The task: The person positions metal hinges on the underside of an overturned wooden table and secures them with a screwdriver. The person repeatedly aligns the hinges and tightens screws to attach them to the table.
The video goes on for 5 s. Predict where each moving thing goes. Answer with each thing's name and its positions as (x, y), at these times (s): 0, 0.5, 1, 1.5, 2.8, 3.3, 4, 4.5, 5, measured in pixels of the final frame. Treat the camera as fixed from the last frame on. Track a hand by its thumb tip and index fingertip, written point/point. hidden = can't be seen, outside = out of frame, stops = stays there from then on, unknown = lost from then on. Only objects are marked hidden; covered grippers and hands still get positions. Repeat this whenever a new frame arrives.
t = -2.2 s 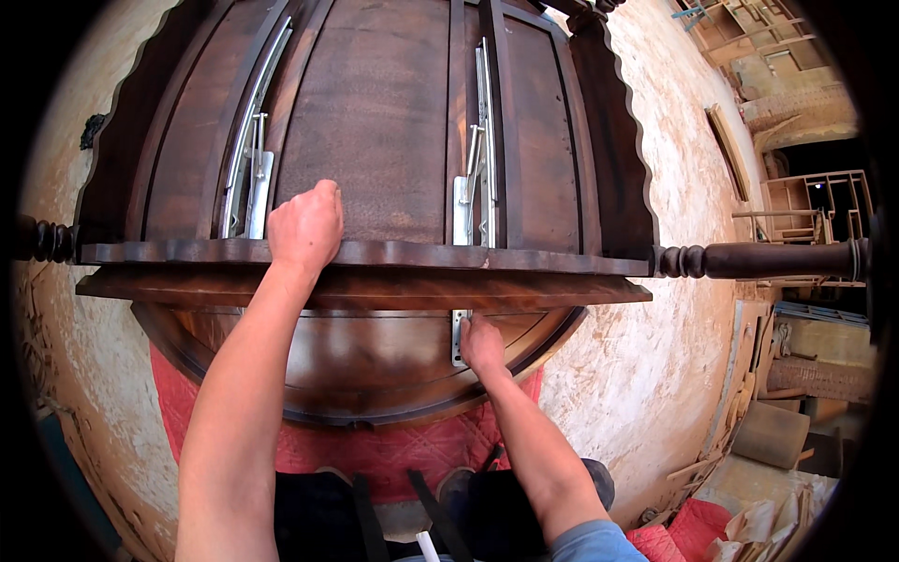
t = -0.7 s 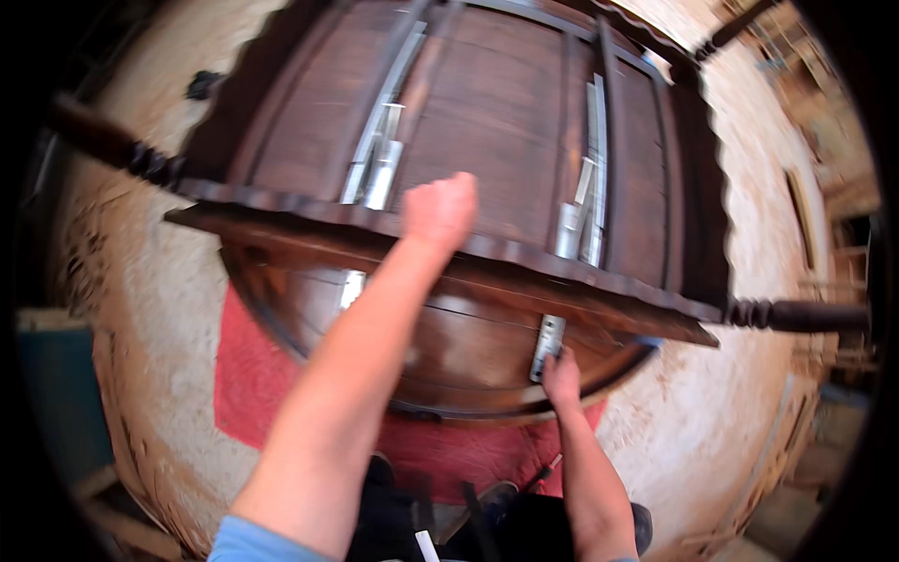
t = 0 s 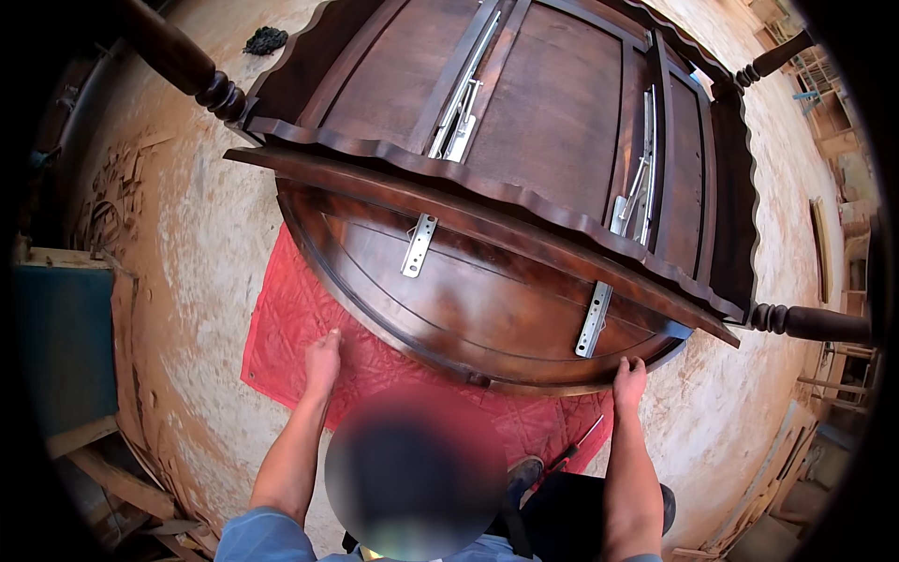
half-round wooden table leaf: (478, 306) (474, 306) (500, 313) (506, 314) (419, 331) stops
left hand: (335, 330)/(341, 341) (355, 285)/(354, 308) (350, 282)/(344, 304) (354, 282)/(351, 303) (348, 363)/(352, 355) (297, 279)/(303, 265) (343, 360)/(352, 347) (383, 355)/(397, 336) (368, 296)/(371, 271)
right hand: (624, 357)/(630, 358) (624, 364)/(616, 370) (617, 356)/(615, 361) (616, 364)/(613, 366) (642, 288)/(648, 277) (591, 262)/(617, 231) (572, 264)/(605, 229) (567, 266)/(601, 229) (563, 254)/(595, 220)

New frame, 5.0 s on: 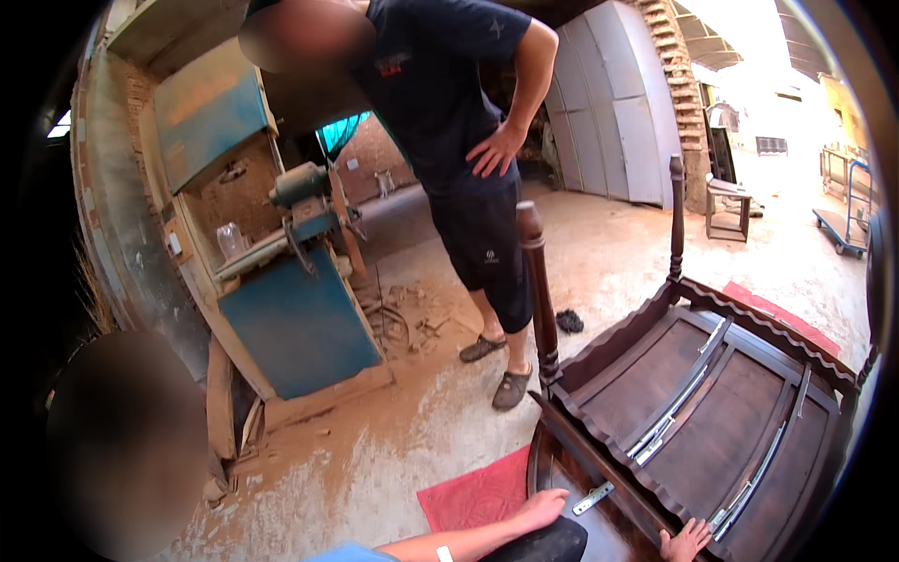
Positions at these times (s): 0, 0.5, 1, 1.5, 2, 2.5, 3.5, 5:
left hand: (559, 500)/(566, 492) (561, 534)/(568, 530) (552, 474)/(559, 468) (565, 483)/(573, 476) (560, 411)/(566, 403) (548, 360)/(555, 361) (571, 534)/(569, 532) (572, 540)/(577, 534)

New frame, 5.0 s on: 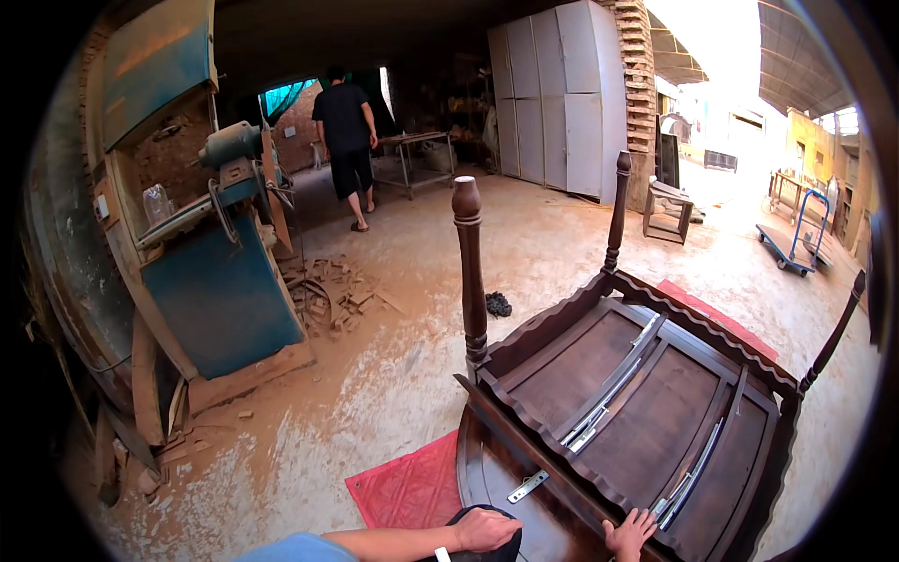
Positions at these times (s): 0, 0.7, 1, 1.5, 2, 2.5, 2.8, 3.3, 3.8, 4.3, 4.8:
bunch of small screws: hidden hidden hidden (438, 517) (424, 521) (413, 523) hidden hidden hidden hidden hidden
left hand: (513, 531)/(517, 525) (506, 536)/(516, 531) (504, 528)/(511, 525) (440, 508)/(445, 505) (437, 523)/(440, 521) (421, 516)/(426, 516) (412, 514)/(413, 515) (428, 511)/(432, 502) (507, 494)/(497, 495) (516, 489)/(504, 488) (539, 477)/(535, 471)

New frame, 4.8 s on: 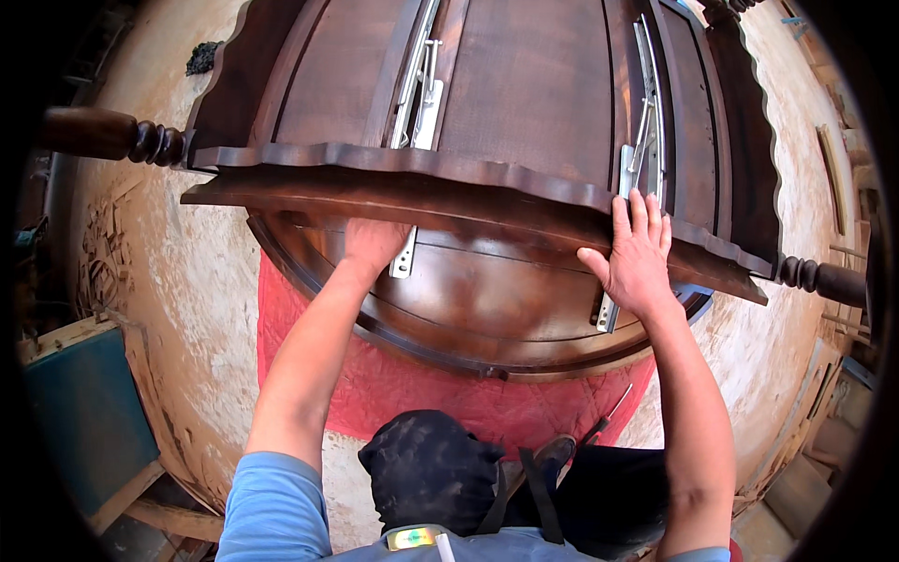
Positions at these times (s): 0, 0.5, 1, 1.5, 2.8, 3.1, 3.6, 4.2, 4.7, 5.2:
perforated metal hinge bracket: (405, 251) (403, 262) (399, 266) (400, 262) (406, 271) (405, 267) (409, 262) (409, 259) (407, 257) (407, 251)
left hand: (414, 207)/(401, 198) (395, 240)/(386, 253) (393, 239)/(380, 253) (393, 229)/(379, 240) (398, 239)/(387, 255) (398, 236)/(387, 248) (400, 238)/(392, 252) (401, 237)/(392, 248) (404, 235)/(394, 246) (348, 247)/(341, 255)

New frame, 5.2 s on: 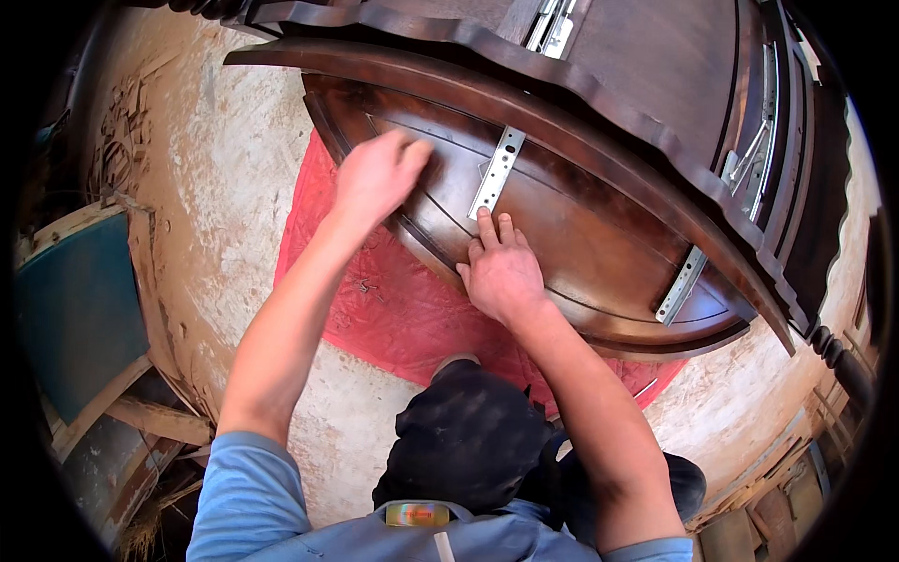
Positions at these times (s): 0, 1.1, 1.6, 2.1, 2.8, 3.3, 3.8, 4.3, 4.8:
left hand: (427, 151)/(412, 158) (376, 304)/(372, 305) (461, 194)/(461, 191) (474, 186)/(472, 184) (468, 174)/(464, 170) (486, 163)/(484, 157) (486, 168)/(479, 165) (479, 177)/(475, 176) (475, 197)/(475, 191)
right hand: (462, 266)/(480, 242) (454, 272)/(478, 250) (445, 273)/(470, 246) (439, 269)/(466, 244) (429, 266)/(456, 249) (431, 269)/(460, 251) (429, 272)/(460, 253) (426, 280)/(457, 260) (431, 282)/(459, 257)

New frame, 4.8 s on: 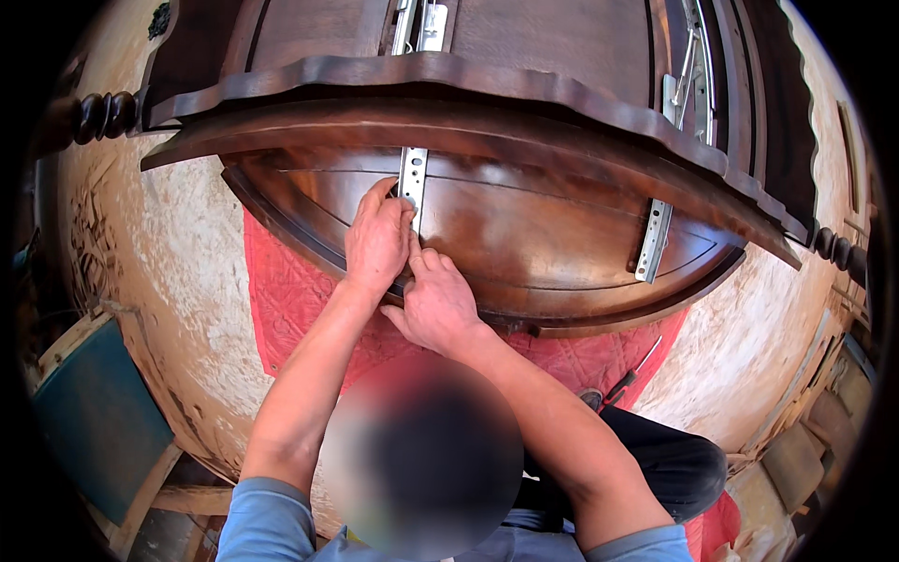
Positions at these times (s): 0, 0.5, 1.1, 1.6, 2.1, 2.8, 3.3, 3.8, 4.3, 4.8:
red and black screwdriver: (629, 377) (629, 377) (629, 377) (629, 377) (629, 377) (629, 377) (640, 377) (616, 351) (476, 256) (453, 248)
left hand: (407, 216)/(405, 210) (406, 215)/(403, 210) (408, 212)/(405, 209) (394, 205)/(383, 186) (400, 166)/(377, 182) (380, 185)/(376, 184) (409, 173)/(391, 190) (416, 172)/(401, 189) stops
right hand: (391, 311)/(414, 278) (387, 310)/(413, 281) (391, 314)/(410, 288) (388, 310)/(404, 282) (387, 309)/(400, 280) (638, 369)/(644, 373) (617, 388)/(612, 393) (625, 399)/(642, 369) (523, 287)/(513, 254) (497, 271)/(489, 243)

